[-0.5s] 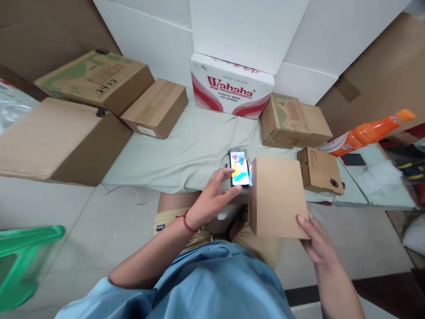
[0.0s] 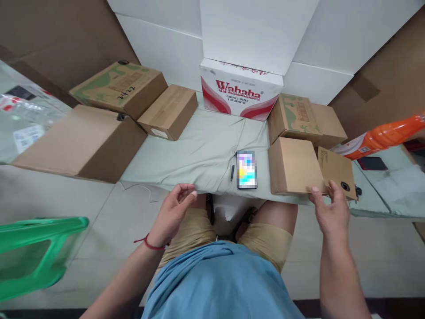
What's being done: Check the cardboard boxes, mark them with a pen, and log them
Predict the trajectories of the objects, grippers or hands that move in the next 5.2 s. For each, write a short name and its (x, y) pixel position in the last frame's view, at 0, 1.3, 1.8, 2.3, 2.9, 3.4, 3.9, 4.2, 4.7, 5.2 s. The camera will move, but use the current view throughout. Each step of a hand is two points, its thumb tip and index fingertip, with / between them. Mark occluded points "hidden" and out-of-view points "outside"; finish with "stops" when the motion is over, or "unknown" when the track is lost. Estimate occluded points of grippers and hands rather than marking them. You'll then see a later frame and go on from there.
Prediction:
long narrow taped cardboard box: (169, 112) (186, 171) (188, 177) (199, 190) (199, 190) (221, 189) (205, 181) (195, 169) (194, 165) (175, 153)
left hand: (198, 189)/(193, 187) (187, 196)/(170, 178) (167, 209)/(171, 195) (161, 199)/(184, 191) (178, 204)/(196, 199) (203, 227)/(203, 191) (149, 199)/(178, 191) (171, 200)/(174, 213) (148, 210)/(175, 192) (151, 185)/(159, 173)

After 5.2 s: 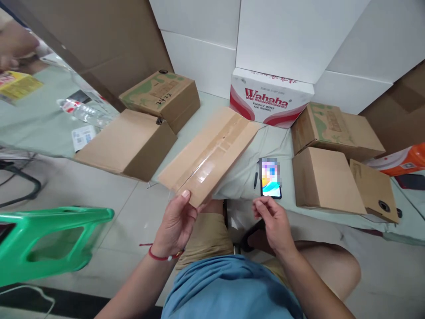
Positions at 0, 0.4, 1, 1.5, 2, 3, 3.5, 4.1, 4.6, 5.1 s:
long narrow taped cardboard box: (209, 156) (201, 163) (211, 178) (225, 194) (234, 195) (242, 193) stops
black smartphone: (270, 178) (270, 178) (266, 166) (259, 164) stops
pen with black grip: (256, 177) (256, 177) (256, 177) (255, 171) (281, 148) (237, 142) (231, 141) (225, 138) (220, 137) (208, 136)
left hand: (190, 187)/(192, 175) (209, 206)/(179, 196) (215, 215)/(189, 207) (225, 232)/(201, 215) (237, 239)/(225, 214) (244, 238)/(245, 201) (245, 238)/(245, 201) (243, 235)/(245, 202) stops
right hand: (256, 199)/(252, 203) (271, 197)/(284, 186) (266, 184)/(286, 175) (255, 176)/(257, 178) (266, 146)/(274, 149) (237, 145)/(237, 147) (235, 147)/(235, 151) (237, 144)/(237, 148) (242, 148)/(243, 151) (241, 152)/(242, 155)

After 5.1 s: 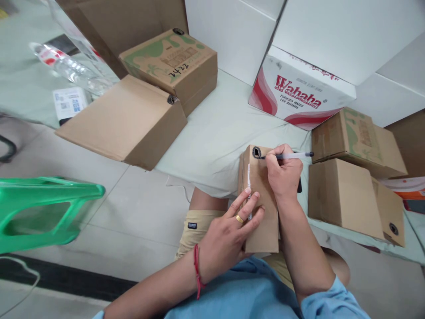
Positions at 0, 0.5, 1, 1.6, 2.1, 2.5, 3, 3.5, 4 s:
long narrow taped cardboard box: (260, 200) (259, 200) (248, 197) (255, 197) (258, 195) (257, 196) (246, 235) (247, 236) (238, 193)
black smartphone: (299, 185) (299, 185) (299, 185) (298, 171) (298, 185) (330, 203) (325, 209) (327, 211) (298, 186)
pen with black grip: hidden (298, 159) (296, 190) stops
left hand: (255, 246)/(264, 212) (256, 250)/(264, 212) (239, 243)/(251, 206) (244, 241)/(259, 208) (248, 243)/(261, 207) (250, 242)/(263, 207) (251, 242)/(260, 212) (250, 242)/(261, 209) (213, 232)/(212, 196)
right hand: (270, 157)/(270, 161) (269, 156)/(269, 161) (287, 179)/(278, 174) (279, 178)/(297, 176) (277, 190)/(292, 179) (279, 199)/(298, 179) (251, 204)/(283, 174) (253, 204)/(289, 176) (280, 191)/(300, 183)

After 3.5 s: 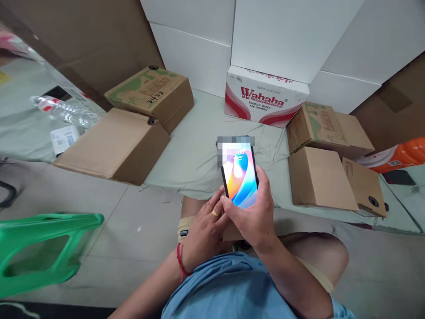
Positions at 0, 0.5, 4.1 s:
long narrow taped cardboard box: (232, 229) (211, 188) (375, 189)
black smartphone: (238, 174) (272, 176) (272, 179)
left hand: (237, 236)/(240, 201) (200, 231)/(195, 198) (106, 151)/(97, 167)
right hand: (225, 195)/(254, 167) (264, 185)/(282, 175) (289, 233)/(284, 242)

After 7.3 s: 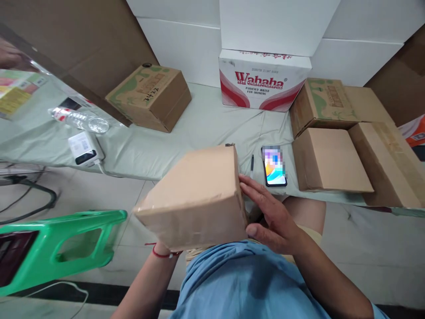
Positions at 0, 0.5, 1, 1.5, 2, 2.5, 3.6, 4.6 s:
large cardboard box with blackened corner: (194, 198) (209, 162) (237, 185) (204, 184) (221, 196) (227, 188) (217, 204) (222, 210)
pen with black grip: (252, 165) (252, 165) (252, 165) (252, 165) (252, 165) hidden (253, 161) (251, 186)
right hand: (245, 234)/(241, 184) (247, 193)/(241, 169) (263, 179)/(257, 176) (247, 208)/(237, 186) (253, 200)/(247, 189) (254, 203)/(255, 179) (256, 163)/(252, 159) (240, 174)/(240, 174)

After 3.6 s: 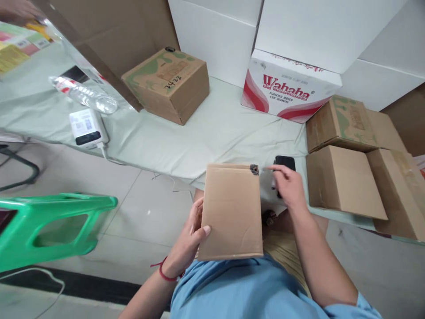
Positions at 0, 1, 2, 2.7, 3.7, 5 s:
large cardboard box with blackened corner: (231, 211) (233, 217) (235, 217) (236, 217) (220, 220) (233, 206)
black smartphone: (285, 170) (285, 170) (285, 170) (285, 170) (285, 170) (271, 192)
pen with black grip: (271, 170) (277, 197) (275, 200) (285, 208) (259, 173) (259, 173)
left hand: (210, 222)/(212, 198) (223, 227)/(219, 204) (224, 226)/(218, 202) (225, 228)/(216, 196) (203, 222)/(202, 209) (230, 209)/(219, 188)
right hand: (273, 172)/(267, 167) (263, 184)/(262, 184) (260, 185)/(257, 187) (269, 192)/(267, 194) (268, 175)/(270, 163) (257, 207)/(286, 188)

